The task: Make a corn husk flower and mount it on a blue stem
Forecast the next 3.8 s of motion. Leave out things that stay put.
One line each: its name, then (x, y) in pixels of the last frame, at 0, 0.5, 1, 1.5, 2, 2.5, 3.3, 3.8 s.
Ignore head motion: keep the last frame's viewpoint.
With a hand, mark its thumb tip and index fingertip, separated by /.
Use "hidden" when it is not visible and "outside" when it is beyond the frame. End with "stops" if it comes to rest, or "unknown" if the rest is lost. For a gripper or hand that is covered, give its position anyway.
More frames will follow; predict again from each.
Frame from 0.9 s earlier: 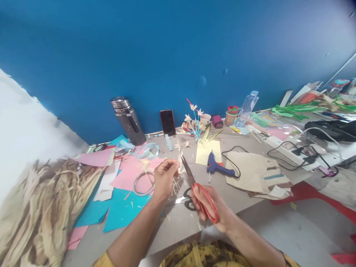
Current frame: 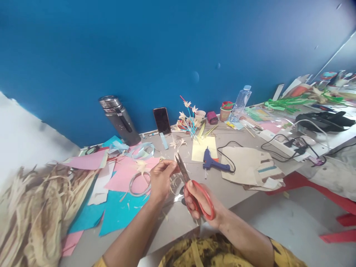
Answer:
large red-handled scissors: (193, 191) (191, 190) (191, 183) (189, 185) (233, 183) (238, 174) (243, 161) (243, 161)
corn husk flower on wire: (142, 167) (144, 162) (143, 162) (144, 160) hidden hidden (204, 132) hidden
left hand: (177, 163)/(175, 166) (178, 163)/(176, 166) (177, 163)/(174, 165) (177, 164)/(175, 166) (169, 160)/(166, 163) (176, 163)/(174, 164) (192, 179)/(190, 182) (136, 159)/(136, 158)
right hand: (188, 182)/(187, 200) (180, 183)/(188, 201) (185, 173)/(185, 193) (179, 173)/(184, 192) (215, 177)/(227, 184) unknown

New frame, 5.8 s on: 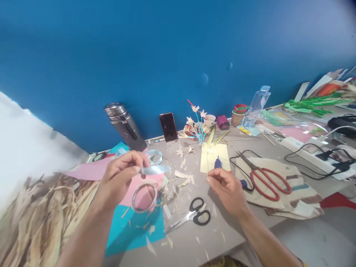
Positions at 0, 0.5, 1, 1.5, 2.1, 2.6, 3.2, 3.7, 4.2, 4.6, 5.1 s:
light blue ribbon strip: (155, 170) (174, 217) (177, 206) stops
corn husk flower on wire: (207, 148) (202, 159) (198, 151) (224, 133) (224, 137) (212, 140) (212, 148) (209, 150) (206, 153) (207, 149) (212, 147)
small corn husk flower: (190, 151) (190, 151) (190, 151) (189, 150) (189, 139) (185, 175) (189, 164) (185, 170) (186, 164) (186, 159) (186, 157)
left hand: (141, 167)/(139, 172) (168, 189)/(170, 193) (163, 163)/(166, 169) (185, 153)/(186, 158) (186, 143)/(186, 147) (196, 169)/(191, 167) (201, 172)/(196, 172) (195, 172)/(191, 174) (196, 173)/(192, 175) (193, 170)/(188, 174) (189, 168)/(187, 172)
right hand: (208, 178)/(208, 181) (209, 187)/(208, 191) (211, 180)/(210, 184) (228, 159)/(228, 163) (230, 160)/(229, 165) (208, 168)/(207, 171) (207, 175)/(206, 178) (204, 175)/(202, 177) (201, 176)/(200, 180) (201, 176)/(200, 178) (208, 172)/(207, 173)

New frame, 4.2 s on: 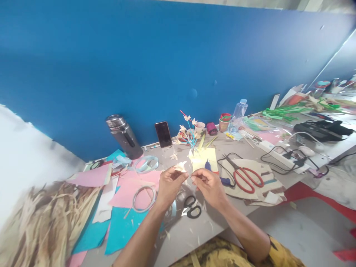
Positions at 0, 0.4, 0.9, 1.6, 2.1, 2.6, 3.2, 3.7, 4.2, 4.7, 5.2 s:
corn husk flower on wire: (195, 157) (195, 155) (199, 153) (218, 138) (219, 137) (225, 139) (225, 143) stops
small corn husk flower: (180, 168) (180, 163) (180, 161) (176, 160) (176, 159) (176, 159) (185, 166) (189, 167) (190, 167) (185, 166) (187, 165)
left hand: (188, 174)/(185, 176) (186, 172)/(182, 175) (183, 170)/(181, 174) (179, 169)/(176, 172) (180, 169)/(177, 171) (182, 170)/(178, 173) (188, 174)/(186, 177) (191, 177)/(189, 179) (191, 177)/(189, 181) (189, 174)/(187, 175) (189, 174)/(190, 172)
right hand: (193, 177)/(192, 180) (193, 176)/(192, 178) (198, 173)/(197, 174) (222, 157)/(219, 157) (223, 149)/(224, 149) (226, 149)/(228, 148) (191, 173)/(190, 173) (188, 175)/(193, 176) (189, 176)/(193, 176) (190, 176)/(192, 180) (190, 176)/(192, 181)

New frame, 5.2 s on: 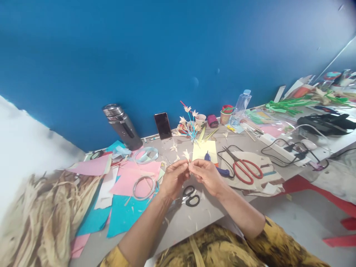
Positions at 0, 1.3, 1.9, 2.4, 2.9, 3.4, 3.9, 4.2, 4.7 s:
white tape roll: (144, 188) (144, 188) (150, 185) (172, 186) (170, 175) (168, 177) (166, 205) (159, 216) (145, 215)
small corn husk flower: (186, 156) (193, 171) (188, 174) stops
left hand: (188, 165)/(189, 163) (131, 167)/(134, 166) (148, 177)/(147, 178) (168, 186)/(166, 175) (163, 174)/(164, 174) (158, 179)/(159, 172) (177, 205)/(181, 193) (175, 204)/(173, 205) (160, 202)/(158, 201)
right hand: (189, 166)/(191, 171) (200, 177)/(200, 180) (201, 178)/(198, 179) (179, 187)/(181, 190) (182, 186)/(179, 183) (184, 183)/(185, 183) (184, 192)/(183, 195) (186, 180)/(187, 185) (195, 193)/(193, 192)

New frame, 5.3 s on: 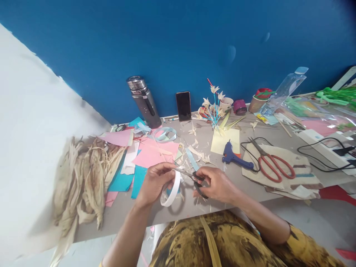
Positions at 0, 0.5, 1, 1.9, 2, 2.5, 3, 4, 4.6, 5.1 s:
small black-handled scissors: (192, 178) (186, 182) (188, 178) (198, 188) (198, 190) (206, 196) stops
white tape roll: (171, 188) (161, 189) (157, 180) (156, 175) stops
short piece of white tape: hidden hidden hidden (172, 161) (178, 162) (197, 174) (213, 195) (198, 178) (203, 182) (205, 181)
left hand: (177, 172)/(175, 170) (172, 174)/(170, 176) (158, 169)/(162, 165) (175, 160)/(172, 165) (182, 162)/(178, 166) (201, 174)/(197, 179) (217, 198)/(213, 199) (195, 177)/(191, 182) (206, 186)/(204, 190) (205, 185)/(205, 185)
right hand: (194, 193)/(201, 184) (185, 192)/(197, 188) (190, 186)/(200, 187) (207, 194)/(206, 188) (207, 195)/(205, 188) (214, 179)/(210, 185) (216, 201)/(214, 199) (213, 182)/(209, 185) (205, 183)/(204, 187) (206, 176)/(208, 183)

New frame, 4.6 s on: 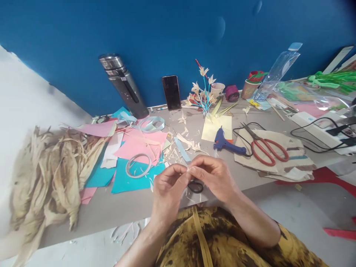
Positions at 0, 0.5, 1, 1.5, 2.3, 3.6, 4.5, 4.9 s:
right hand: (189, 169)/(190, 174) (190, 161)/(194, 170) (187, 163)/(191, 171) (188, 164)/(192, 172) (188, 163)/(192, 173) (188, 163)/(191, 173) (196, 170)/(191, 176) (195, 171)/(191, 178)

